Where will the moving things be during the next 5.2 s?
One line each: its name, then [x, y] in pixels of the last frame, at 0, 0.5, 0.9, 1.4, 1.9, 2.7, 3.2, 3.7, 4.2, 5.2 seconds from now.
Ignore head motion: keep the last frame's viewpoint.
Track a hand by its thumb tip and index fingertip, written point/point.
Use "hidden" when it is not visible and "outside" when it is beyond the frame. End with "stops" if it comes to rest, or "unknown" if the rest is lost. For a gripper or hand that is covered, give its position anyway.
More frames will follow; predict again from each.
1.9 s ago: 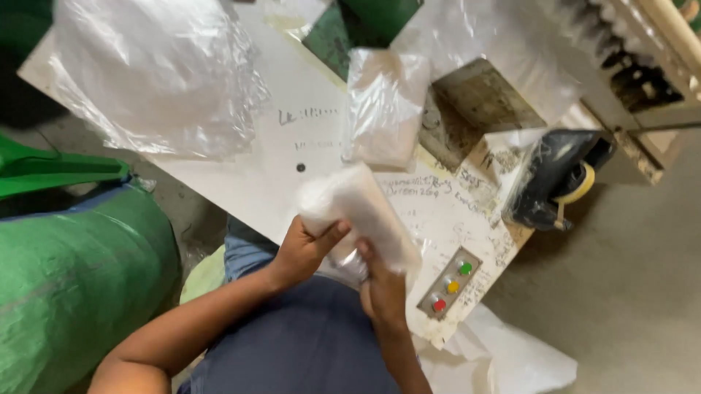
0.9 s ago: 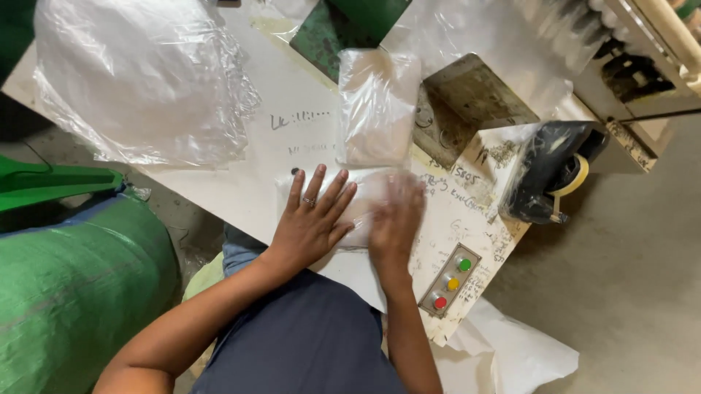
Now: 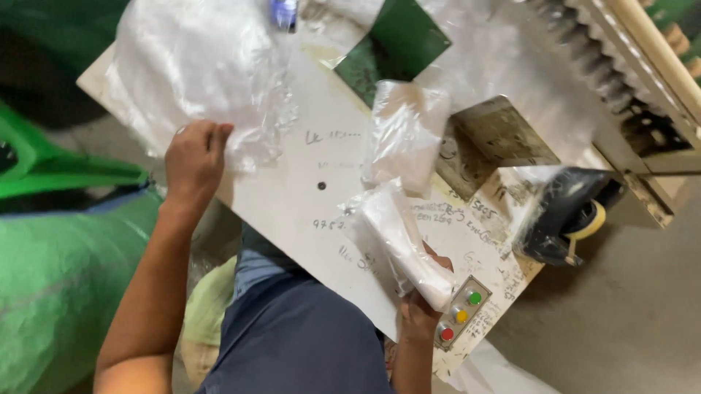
folded bundle of clear plastic bags: [400, 243] [345, 259] [381, 258] [408, 209] [427, 246] [382, 268] [389, 265] [384, 283] [385, 289] [413, 263]
clear plastic wrapper bag: hidden [327, 205] [368, 219] [409, 203] hidden hidden hidden hidden hidden hidden
left hand: [231, 124]/[217, 146] [337, 222]/[340, 223] [370, 205]/[367, 204] [436, 286]/[432, 275] [409, 257]/[440, 235] [400, 243]/[407, 225] [402, 234]/[403, 227] [398, 255]/[391, 250] [407, 266]/[393, 245] [421, 305]/[404, 314]
right hand: [385, 276]/[403, 252] [360, 263]/[382, 241] [371, 280]/[392, 266] [420, 263]/[411, 261] [378, 267]/[398, 235] [416, 268]/[439, 251] [361, 282]/[375, 253] [408, 269]/[414, 259] [414, 268]/[422, 249] [591, 290]/[576, 310]

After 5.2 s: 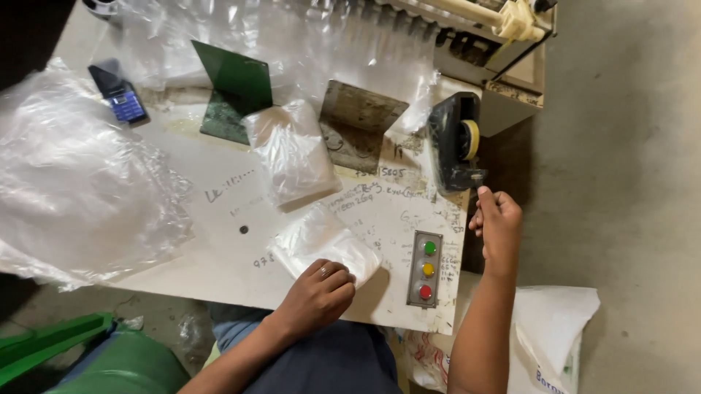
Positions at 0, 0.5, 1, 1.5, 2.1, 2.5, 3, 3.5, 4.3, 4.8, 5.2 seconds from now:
wrapped packet of clear plastic bags: [291, 152] [291, 152] [291, 152] [291, 152] [288, 148] [238, 149] [221, 131] [214, 132] [225, 128] [213, 137] [213, 137]
folded bundle of clear plastic bags: [326, 250] [321, 246] [365, 260] [334, 232] [351, 205] [332, 165] [290, 149] stops
left hand: [352, 280]/[342, 295] [350, 277]/[344, 290] [365, 253]/[350, 254] [317, 232]/[311, 222] [278, 161]/[233, 158] [198, 156]/[192, 156] [190, 131]/[164, 117] [257, 146]/[240, 117] [236, 151]/[197, 129] [222, 143]/[189, 127] [201, 144]/[224, 146]
right hand: [484, 188]/[483, 211] [450, 217]/[444, 230] [377, 257]/[386, 228] [335, 252]/[347, 231] [376, 201]/[378, 197] [350, 157]/[352, 155] [302, 146]/[325, 122] [261, 156]/[270, 127] [300, 172]/[316, 149] [314, 170]/[328, 144] [355, 193]/[361, 177]

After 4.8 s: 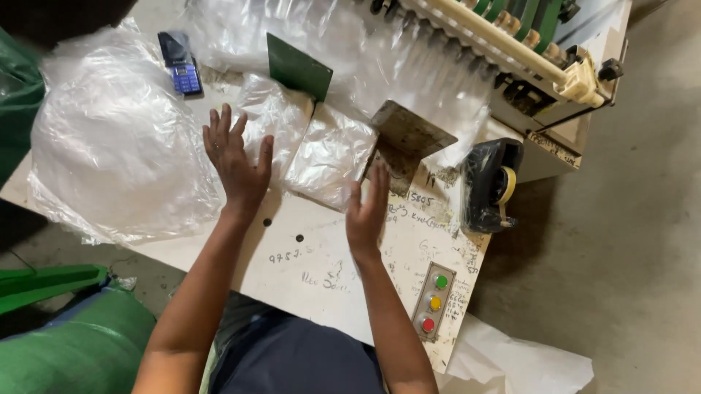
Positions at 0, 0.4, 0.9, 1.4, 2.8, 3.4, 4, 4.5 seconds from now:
stack of clear plastic bags: hidden hidden hidden hidden [295, 334] [316, 338] [319, 311] [376, 294]
left hand: [274, 137]/[246, 115] [260, 137]/[279, 142] [181, 23]/[221, 54] [251, 3]/[253, 17] [293, 337]/[288, 360] [311, 305]/[290, 262] [327, 315]/[347, 278] [156, 189]/[149, 216]
right hand: [356, 183]/[374, 162] [388, 215]/[396, 200] [480, 178]/[463, 178] [449, 112]/[445, 120] [373, 311]/[378, 281] [339, 328]/[344, 303] [334, 320]/[353, 283] [381, 300]/[396, 271]

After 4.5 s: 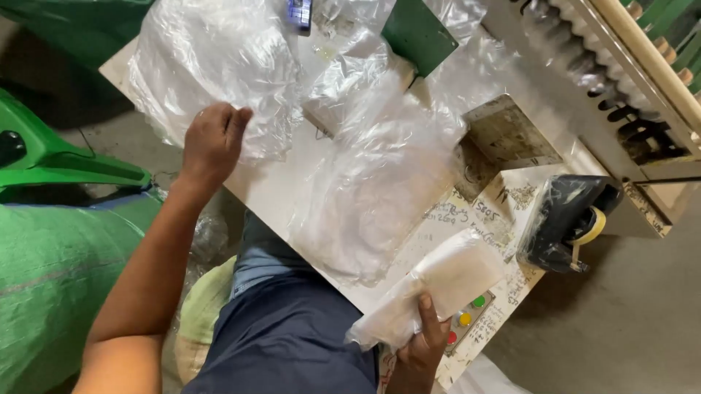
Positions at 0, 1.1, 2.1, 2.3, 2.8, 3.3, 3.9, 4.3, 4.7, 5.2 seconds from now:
stack of clear plastic bags: [433, 290] [380, 314] [402, 297] [402, 297] [402, 297] [402, 297] [397, 284] [390, 246] hidden hidden
stack of clear plastic bags: [378, 192] [378, 192] [416, 196] [427, 245] [355, 326] [381, 294] [466, 269] [442, 244] [403, 245] [386, 242]
left hand: [247, 111]/[229, 137] [383, 284]/[389, 271] [419, 190]/[404, 186] [380, 267]/[401, 249] [339, 318]/[292, 307] [362, 257]/[357, 218] [372, 289]/[385, 236] [382, 260]/[375, 256] [386, 249]/[401, 219] [379, 254]/[389, 214]
right hand: [426, 298]/[444, 275] [390, 281]/[408, 270] [436, 227]/[465, 190] [460, 269]/[449, 235] [358, 335]/[335, 303] [387, 293]/[381, 281] [448, 286]/[430, 300] [434, 257]/[439, 266] [359, 251]/[387, 229] [380, 243]/[410, 245]

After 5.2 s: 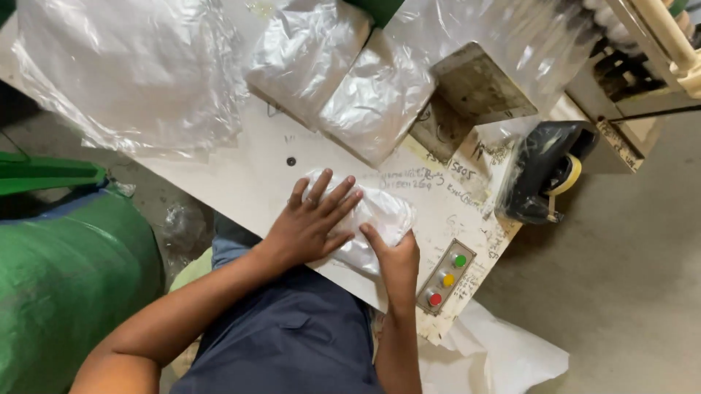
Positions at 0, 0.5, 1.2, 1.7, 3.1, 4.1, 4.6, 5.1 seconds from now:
stack of clear plastic bags: [361, 224] [344, 257] [338, 265] [356, 256] [380, 218] [366, 235] [356, 248] [361, 249]
clear plastic wrapper bag: hidden hidden [225, 137] [312, 211] hidden hidden hidden hidden
left hand: [356, 236]/[362, 194] [263, 211]/[274, 210] [286, 186]/[283, 184] [323, 187]/[323, 186] [370, 265]/[379, 217] [370, 207]/[372, 191] [374, 227]/[381, 198] [376, 213]/[365, 207]
right hand: [356, 224]/[389, 220] [360, 294]/[368, 263] [357, 268]/[371, 259] [377, 264]/[385, 238] [409, 244]/[429, 215] [330, 256]/[337, 225] [382, 230]/[397, 212] [392, 222]/[397, 220]

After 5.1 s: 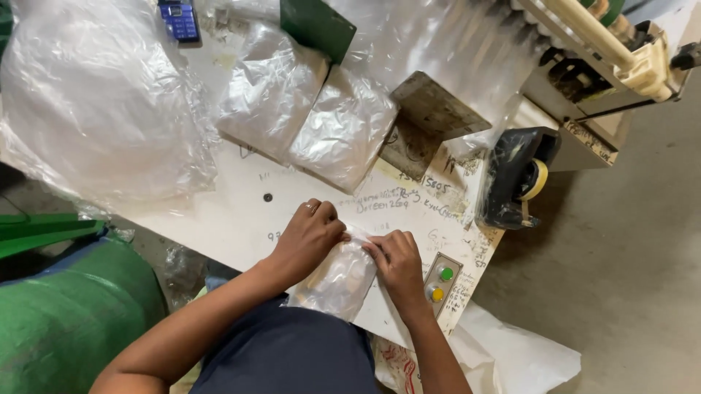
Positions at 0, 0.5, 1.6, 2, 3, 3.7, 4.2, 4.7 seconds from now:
stack of clear plastic bags: [337, 274] [351, 287] [339, 249] [344, 286] [253, 85] [265, 85] [273, 85] [273, 85]
left hand: [349, 236]/[338, 231] [347, 265]/[341, 254] [365, 293]/[356, 298] [350, 252]/[342, 247] [256, 155]/[219, 126] [254, 135]/[235, 111] [262, 132]/[238, 107] [254, 140]/[236, 107]
right hand: [362, 245]/[369, 240] [439, 237]/[445, 232] [387, 275]/[381, 294] [363, 267]/[359, 275] [286, 117]/[310, 102] [351, 264]/[350, 259] unknown

